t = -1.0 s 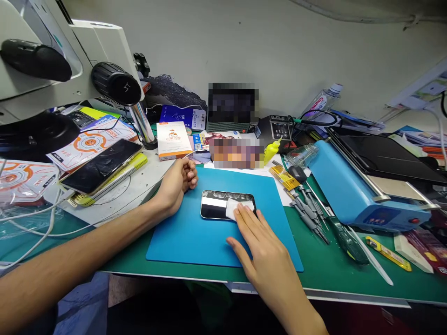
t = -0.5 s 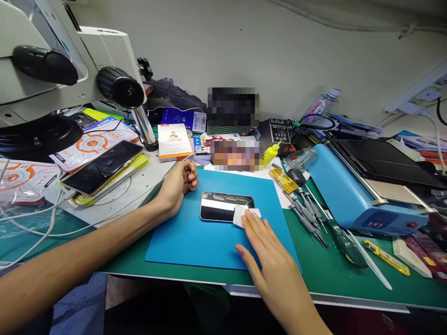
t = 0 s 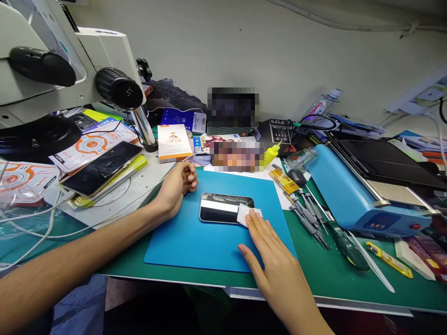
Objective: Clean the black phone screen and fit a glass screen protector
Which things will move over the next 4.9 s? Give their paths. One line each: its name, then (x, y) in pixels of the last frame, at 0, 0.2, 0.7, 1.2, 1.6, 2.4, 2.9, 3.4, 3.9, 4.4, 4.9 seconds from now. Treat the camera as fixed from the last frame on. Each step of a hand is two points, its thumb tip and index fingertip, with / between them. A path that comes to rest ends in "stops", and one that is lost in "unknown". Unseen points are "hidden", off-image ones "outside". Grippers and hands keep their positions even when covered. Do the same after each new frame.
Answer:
white cleaning wipe: (247, 215) (244, 200) (246, 211) (262, 227) (282, 231) (280, 186) stops
yellow squeeze bottle: (270, 154) (270, 154) (270, 154) (270, 154) (270, 154) (270, 154) (270, 155) (257, 179) (243, 190) (241, 191) (248, 188)
right hand: (242, 243)/(246, 211) (239, 227)/(242, 200) (241, 238)/(244, 207) (278, 229)/(265, 219) (280, 227)/(275, 213) (281, 179)/(281, 177) (267, 159)/(271, 153) (257, 188)/(253, 172) (245, 200)/(240, 187) (243, 199)/(236, 187) (252, 194)/(242, 184)

